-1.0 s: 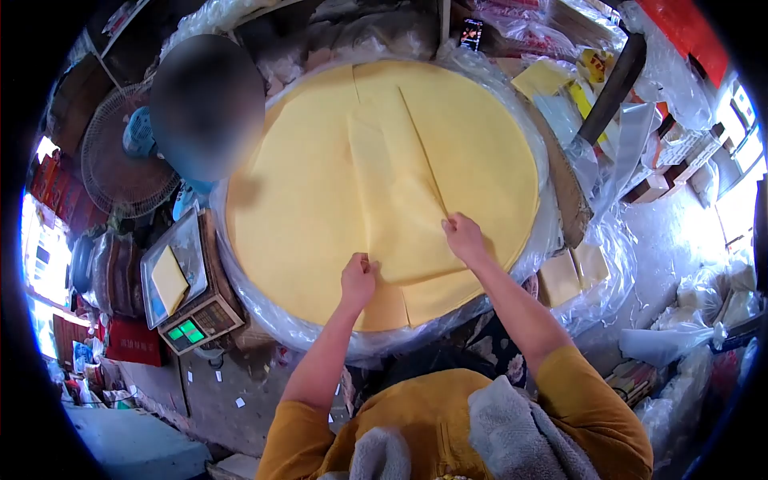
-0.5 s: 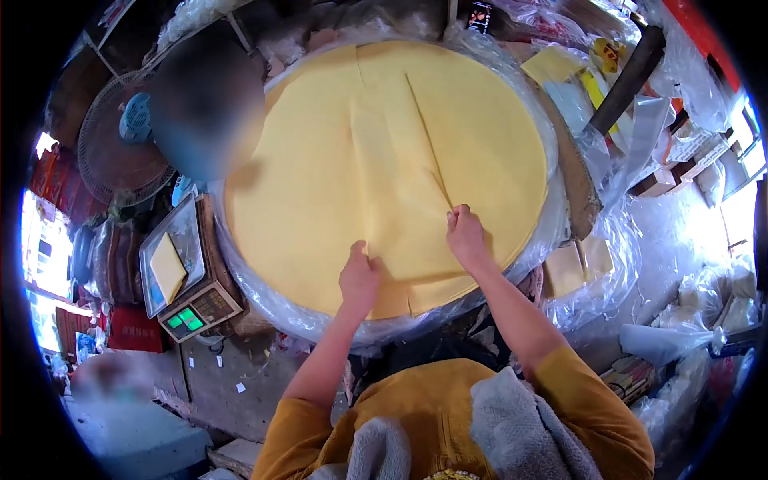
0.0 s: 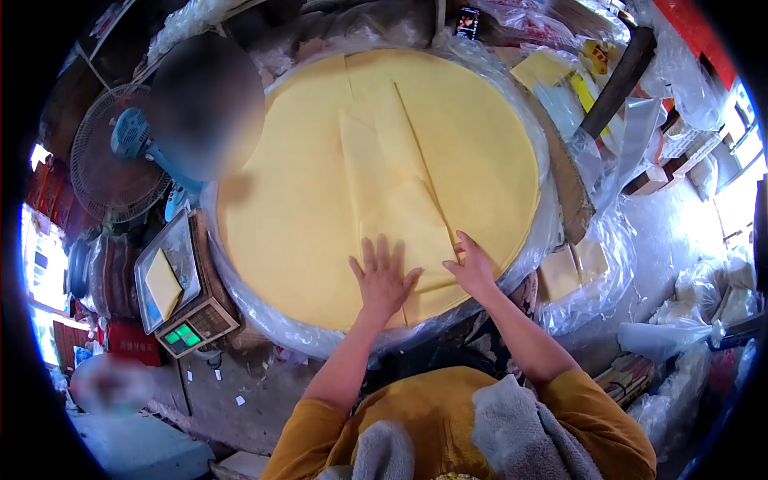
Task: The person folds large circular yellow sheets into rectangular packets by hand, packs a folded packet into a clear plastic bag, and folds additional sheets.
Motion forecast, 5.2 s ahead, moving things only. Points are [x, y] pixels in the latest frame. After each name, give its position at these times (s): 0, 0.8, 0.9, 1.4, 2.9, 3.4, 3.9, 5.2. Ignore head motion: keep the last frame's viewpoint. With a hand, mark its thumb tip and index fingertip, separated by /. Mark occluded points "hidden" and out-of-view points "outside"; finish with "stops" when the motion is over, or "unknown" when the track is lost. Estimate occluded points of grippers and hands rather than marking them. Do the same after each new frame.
folded yellow sheet: [395, 198] [390, 187] [391, 186] [387, 171] [399, 222] [405, 242] [394, 210] [409, 209]
left hand: [417, 271]/[400, 243] [401, 233]/[389, 209] [383, 216]/[374, 197] [347, 162]/[343, 162] [395, 289]/[395, 256] [367, 295]/[384, 271] [358, 238]/[354, 237] [390, 209]/[375, 188]
right hand: [446, 261]/[459, 232] [417, 202]/[420, 182] [421, 177]/[426, 164] [416, 148]/[417, 142] [430, 235]/[421, 213] [456, 259]/[436, 248] [436, 210]/[447, 217] [416, 201]/[418, 177]

